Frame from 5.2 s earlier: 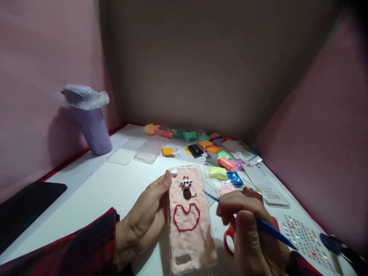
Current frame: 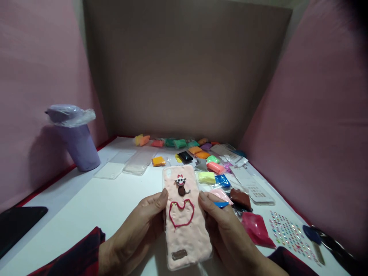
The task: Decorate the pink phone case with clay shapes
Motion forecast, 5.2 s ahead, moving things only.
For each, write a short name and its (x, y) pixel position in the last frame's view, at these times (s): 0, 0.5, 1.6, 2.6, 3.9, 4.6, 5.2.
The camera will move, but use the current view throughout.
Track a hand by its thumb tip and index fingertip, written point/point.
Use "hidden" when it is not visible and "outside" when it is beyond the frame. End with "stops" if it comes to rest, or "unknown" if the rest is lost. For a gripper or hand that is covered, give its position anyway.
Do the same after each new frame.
pink decorated phone case: (184, 215) (181, 212) (180, 208) (184, 214) (184, 212) stops
blue plastic sculpting tool: (220, 204) (237, 198) (223, 194) (219, 221) stops
left hand: (174, 189)/(192, 190) (172, 188)/(187, 190) (170, 183)/(187, 188) (172, 193)/(185, 189) (176, 190)/(190, 188) (174, 191)/(188, 191) (180, 188)/(195, 187)
right hand: (198, 193)/(192, 199) (223, 191)/(218, 185) (222, 212)/(216, 197) (211, 217)/(210, 225) stops

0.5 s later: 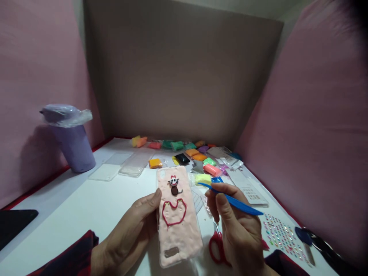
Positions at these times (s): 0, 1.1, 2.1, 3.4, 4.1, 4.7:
blue plastic sculpting tool: (231, 200) (217, 196) (214, 223) stops
left hand: (168, 190)/(183, 192) (166, 185)/(183, 190) (168, 195)/(181, 191) (172, 192)/(185, 190) (169, 193)/(183, 193) (176, 190)/(190, 189)
right hand: (218, 193)/(214, 188) (216, 214)/(210, 199) (206, 220)/(205, 227) stops

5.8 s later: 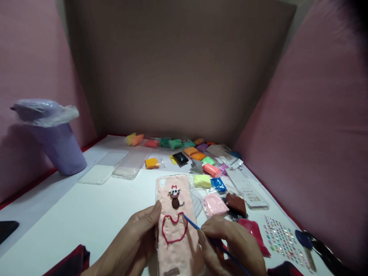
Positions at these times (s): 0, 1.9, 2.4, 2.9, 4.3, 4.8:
blue plastic sculpting tool: (214, 241) hidden (194, 238) (194, 237) (217, 222) (216, 223)
left hand: (172, 203)/(188, 202) (172, 204)/(183, 212) (172, 203)/(183, 207) (169, 202)/(177, 215) unknown

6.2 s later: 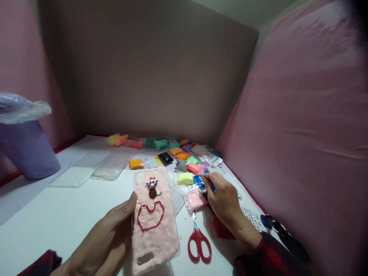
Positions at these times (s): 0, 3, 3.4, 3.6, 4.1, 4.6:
blue plastic sculpting tool: (211, 185) hidden (182, 229) (167, 219) (161, 221) (159, 224)
left hand: (142, 198)/(158, 188) (151, 195)/(169, 196) (151, 196)/(167, 199) (150, 198)/(167, 197) (150, 198)/(169, 201) (150, 194)/(170, 193)

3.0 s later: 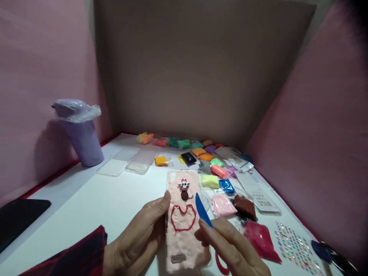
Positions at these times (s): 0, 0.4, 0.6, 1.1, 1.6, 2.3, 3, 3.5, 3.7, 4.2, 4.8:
blue plastic sculpting tool: hidden (213, 232) (196, 219) (189, 219) (187, 222) (188, 222) (188, 222) (186, 222) (187, 221) stops
left hand: (181, 191)/(197, 195) (179, 193)/(195, 198) (178, 194)/(194, 196) (178, 195)/(196, 200) (180, 191)/(199, 192) (181, 194)/(199, 196) (184, 196)/(202, 197) (182, 196)/(196, 202) (180, 194)/(197, 200) (180, 196)/(196, 201) (181, 199)/(196, 207)

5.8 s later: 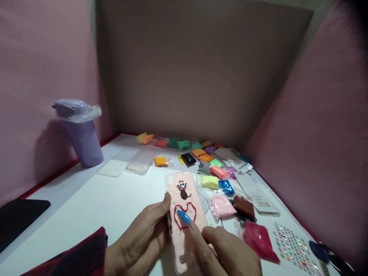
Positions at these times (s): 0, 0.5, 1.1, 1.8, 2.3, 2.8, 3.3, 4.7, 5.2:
blue plastic sculpting tool: (188, 221) (189, 221) (187, 221) (187, 222) (187, 223) (188, 223) (187, 221) (191, 217) (194, 195)
lined paper sheet: (205, 204) (205, 204) (205, 204) (205, 204) (205, 204) (205, 204) (205, 204) (186, 198) (181, 184)
blue ballpoint pen: hidden hidden hidden hidden hidden hidden hidden (188, 200) (183, 188)
left hand: (183, 200)/(196, 204) (182, 200)/(197, 204) (178, 192)/(197, 195) (180, 194)/(195, 202) (181, 199)/(191, 202) (181, 196)/(196, 201) (182, 193)/(194, 203) unknown
right hand: (205, 241)/(190, 226) (209, 241)/(191, 224) (204, 244)/(187, 221) (201, 245)/(186, 225) (203, 246)/(188, 223) (203, 244)/(189, 227) (206, 241)/(190, 225) (209, 220)/(205, 232) (204, 202)/(197, 205)

